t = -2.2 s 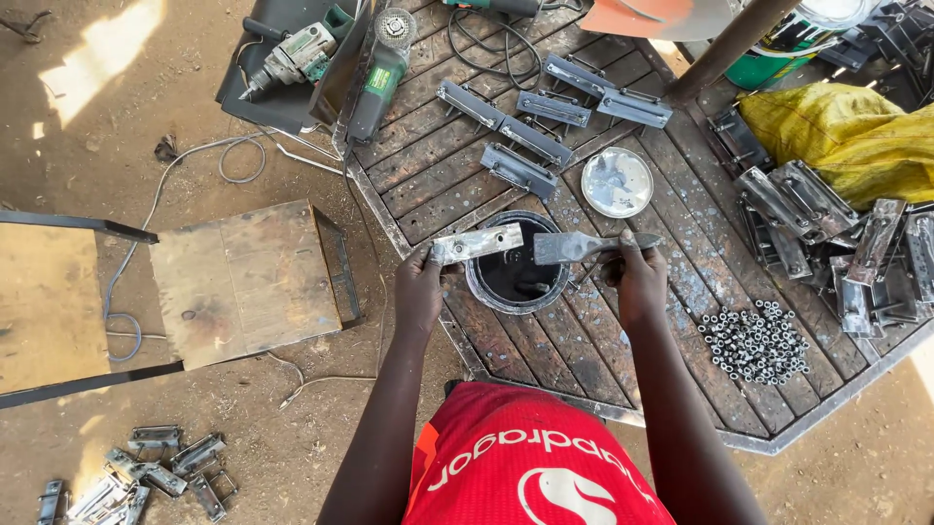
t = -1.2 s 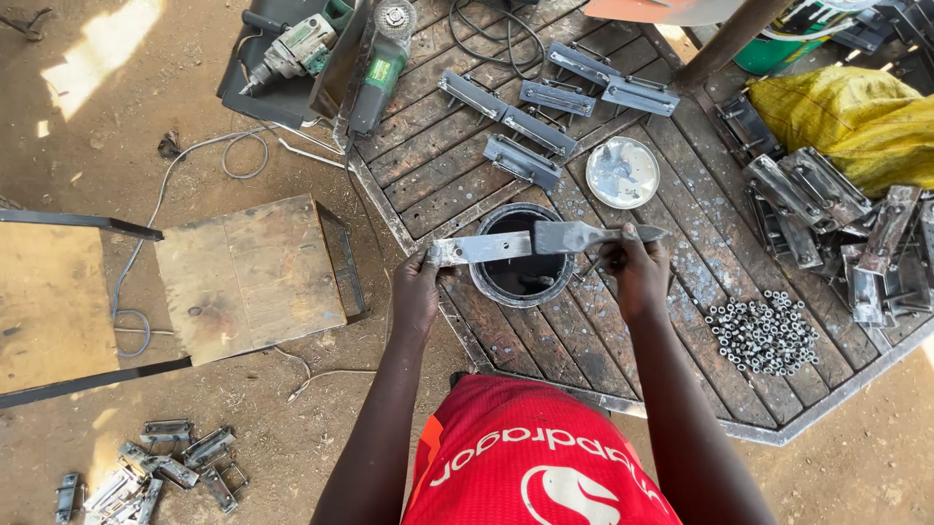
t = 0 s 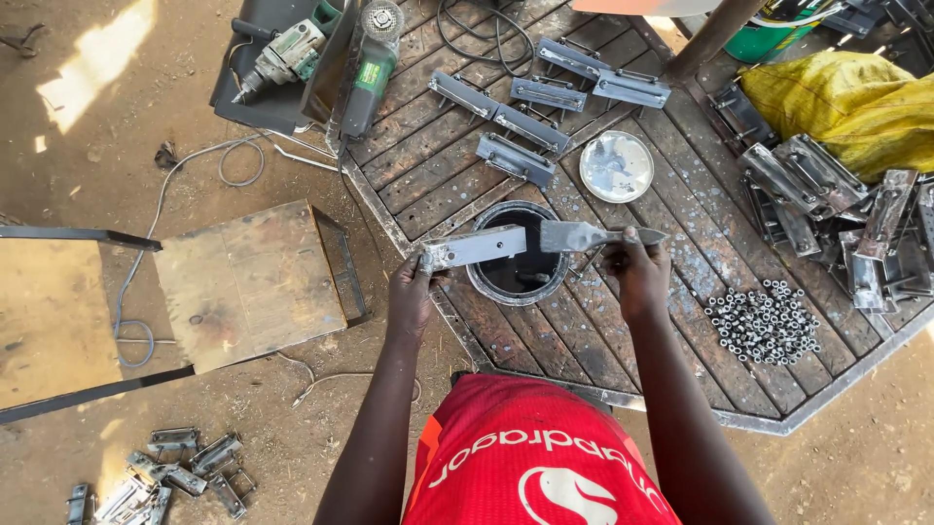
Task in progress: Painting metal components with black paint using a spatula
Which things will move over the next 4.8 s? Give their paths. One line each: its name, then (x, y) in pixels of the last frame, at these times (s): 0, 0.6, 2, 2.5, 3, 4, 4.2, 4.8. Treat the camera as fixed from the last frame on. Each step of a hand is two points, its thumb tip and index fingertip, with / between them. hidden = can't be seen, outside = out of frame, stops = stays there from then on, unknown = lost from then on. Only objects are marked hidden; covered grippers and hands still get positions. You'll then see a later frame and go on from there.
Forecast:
metal angle bracket with holes: (474, 246) (507, 259) (497, 254) (514, 261) (518, 258) (501, 241) (500, 239) (462, 232)
flat grey paintbrush (spatula): (598, 236) (527, 213) (592, 228) (553, 221) (555, 223) (627, 227) (630, 222) (558, 235)
left hand: (425, 258)/(438, 257) (457, 270)/(466, 268) (448, 271)/(455, 264) (477, 268)/(484, 265) (469, 265)/(477, 256) (455, 267)/(464, 259) (451, 253)/(458, 249) (419, 248)/(415, 240)
right hand: (629, 232)/(617, 231) (550, 190)/(539, 209) (622, 214)/(618, 224) (566, 205)/(562, 213) (581, 204)/(572, 214) (654, 211)/(646, 221) (661, 215)/(652, 220) (560, 237)/(560, 235)

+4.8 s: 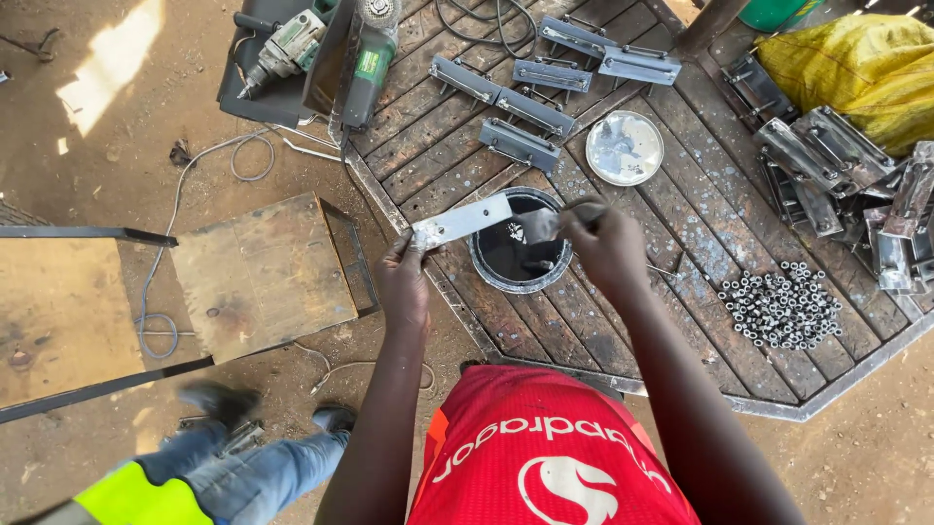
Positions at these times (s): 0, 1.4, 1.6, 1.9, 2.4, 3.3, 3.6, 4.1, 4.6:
metal angle bracket with holes: (461, 222) (501, 249) (492, 246) (496, 246) (491, 243) (491, 246) (491, 240) (492, 241) (509, 248)
flat grey paintbrush (spatula): (558, 222) (556, 229) (570, 229) (546, 232) (566, 227) (545, 234) (622, 236) (569, 237) (575, 209)
left hand: (418, 239)/(415, 231) (466, 251)/(470, 243) (458, 255)/(460, 245) (461, 252)/(464, 243) (449, 253)/(452, 242) (456, 250)/(455, 239) (440, 252)/(441, 241) (449, 248)/(451, 236) (460, 260)/(467, 250)
right hand: (559, 224)/(561, 221) (586, 211)/(572, 220) (600, 215)/(588, 225) (571, 217)/(556, 224) (600, 216)/(587, 223) (572, 221)/(555, 227) (650, 231)/(638, 234) (599, 232)/(585, 229) (609, 199)/(602, 203)

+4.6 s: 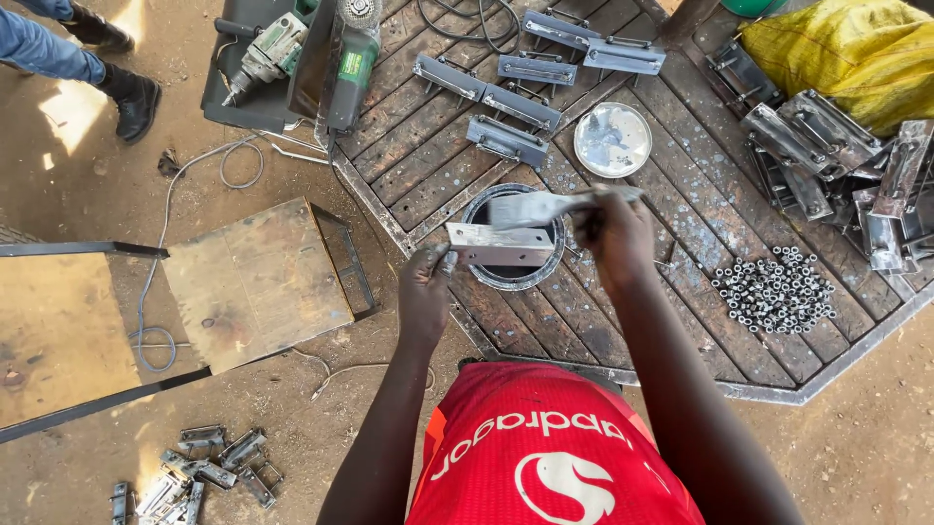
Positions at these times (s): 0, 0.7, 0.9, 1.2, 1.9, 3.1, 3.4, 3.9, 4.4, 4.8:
metal angle bracket with holes: (499, 245) (495, 240) (498, 240) (472, 235) (455, 229) (466, 230) (479, 226) (466, 217) (484, 224) (482, 219)
flat grey paintbrush (spatula): (563, 203) (580, 206) (556, 213) (608, 229) (543, 238) (562, 186) (508, 202) (601, 202) (547, 220) (546, 221)
left hand: (451, 259)/(457, 249) (451, 253)/(456, 246) (449, 253)/(456, 246) (424, 249)/(427, 238) (406, 243)/(403, 238) (425, 246)/(420, 241) (434, 239)/(430, 236) (421, 233)/(415, 230) (456, 233)/(451, 236) (458, 231)/(454, 231)
right hand: (597, 192)/(591, 195) (615, 192)/(617, 201) (584, 198)/(579, 205) (636, 219)/(632, 228) (545, 249)/(541, 233) (594, 159)/(577, 173) (543, 173)/(525, 187) (630, 181)/(617, 189) (476, 252)/(488, 245) (480, 248)/(488, 242)

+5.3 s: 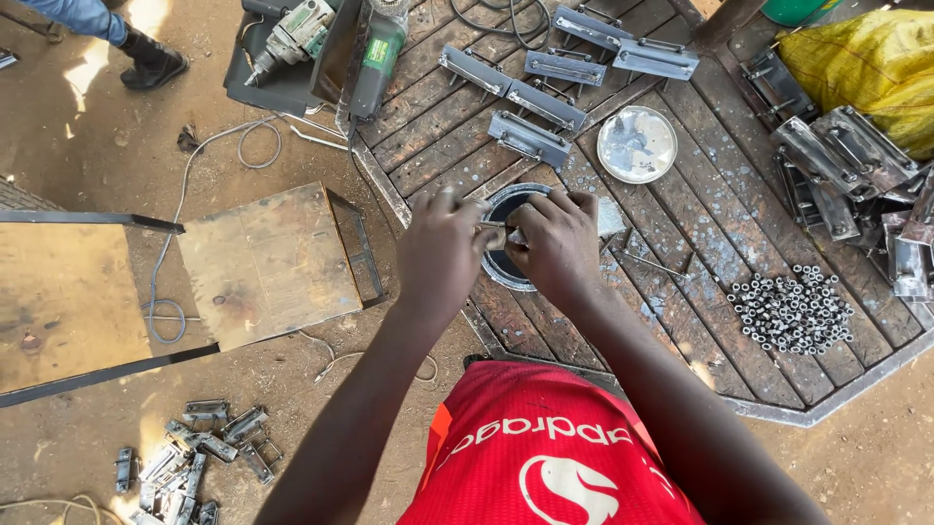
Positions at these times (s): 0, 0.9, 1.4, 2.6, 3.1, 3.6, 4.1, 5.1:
metal angle bracket with holes: (496, 227) (506, 222) (508, 225) (522, 232) (518, 235) (506, 231) (512, 231) (527, 234)
flat grey paintbrush (spatula): (584, 223) (601, 210) (585, 196) (632, 210) (600, 201) (646, 190) (642, 203) (571, 208)
left hand: (487, 230)/(481, 214) (458, 228)/(462, 227) (464, 231)/(467, 232) (463, 239)/(465, 239) (464, 233)/(471, 241) (445, 233)/(455, 239) (440, 228)/(449, 235) (479, 218)/(488, 228)
right hand: (510, 234)/(516, 227) (622, 162)/(606, 197) (610, 157)/(601, 185) (673, 172)/(654, 201) (628, 198)/(624, 194) (658, 187)/(657, 189) (655, 200)/(656, 201) (586, 200)/(589, 202)

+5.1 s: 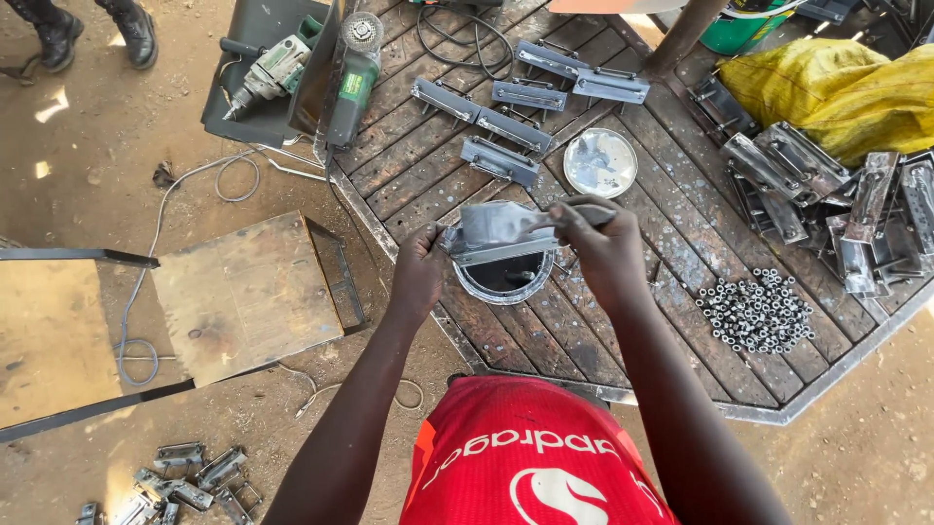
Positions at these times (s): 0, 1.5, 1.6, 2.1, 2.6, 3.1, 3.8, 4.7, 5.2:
metal angle bracket with holes: (499, 248) (504, 234) (504, 235) (504, 233) (499, 252) (506, 253) (520, 256) (593, 260) (600, 269)
flat grey paintbrush (spatula): (537, 220) (543, 233) (542, 242) (542, 232) (645, 219) (589, 221) (671, 265) (669, 254) (714, 165)
left hand: (452, 235)/(461, 244) (460, 239)/(466, 249) (461, 244)/(467, 254) (469, 242)/(475, 250) (442, 243)/(449, 254) (451, 240)/(456, 253) (461, 271)/(468, 280) (583, 322)/(583, 325) (590, 329)/(593, 336)
right hand: (550, 212)/(553, 213) (560, 205)/(560, 223) (559, 213)/(559, 227) (555, 205)/(558, 219) (668, 203)/(666, 219) (612, 208)/(606, 214) (667, 241)/(661, 261) (686, 214)/(671, 232) (741, 133)/(721, 152)

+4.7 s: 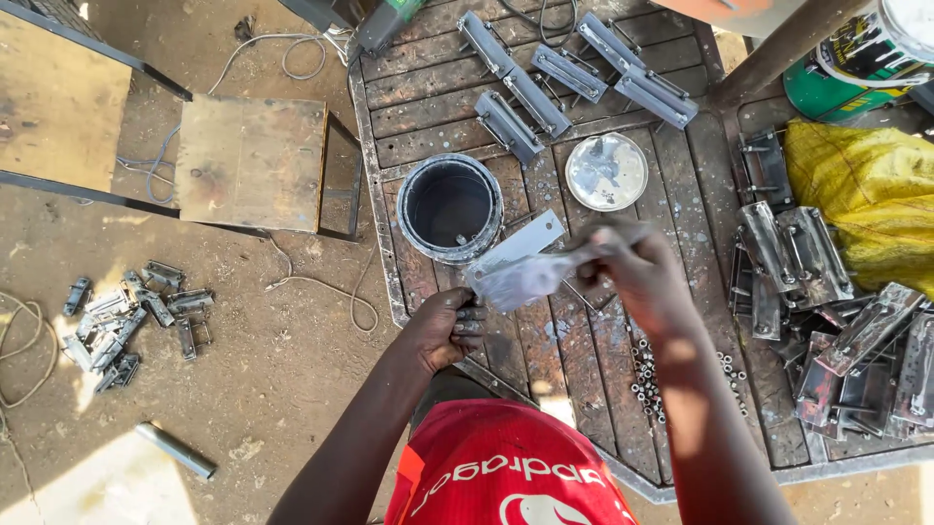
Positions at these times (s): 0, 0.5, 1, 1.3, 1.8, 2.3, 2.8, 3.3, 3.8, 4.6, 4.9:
metal angle bracket with holes: (517, 248) (518, 259) (526, 265) (511, 308) (542, 301) (544, 305) (565, 320) (574, 309) (561, 309) (579, 281) (555, 278)
flat grey paintbrush (spatula): (562, 264) (677, 205) (673, 223) (685, 242) (594, 265) (680, 291) (661, 297) (614, 282) (643, 323) (641, 304) (607, 309)
left hand: (478, 301)/(476, 303) (482, 310)/(477, 316) (474, 296)/(470, 283) (473, 304)/(494, 273) (484, 312)/(503, 302) (484, 318)/(504, 308) (511, 317)/(527, 311) (508, 306)/(528, 306) (519, 299)/(533, 298) (562, 281)/(558, 281) (522, 288)/(526, 287)
right hand: (594, 230)/(576, 244) (716, 181)/(691, 195) (703, 207)/(690, 217) (721, 228)/(714, 243) (632, 229)/(614, 257) (710, 268)/(700, 287) (692, 273)/(681, 294) (650, 249)/(639, 270) (581, 308)/(580, 297) (573, 291)/(580, 296) (560, 304)/(564, 297)

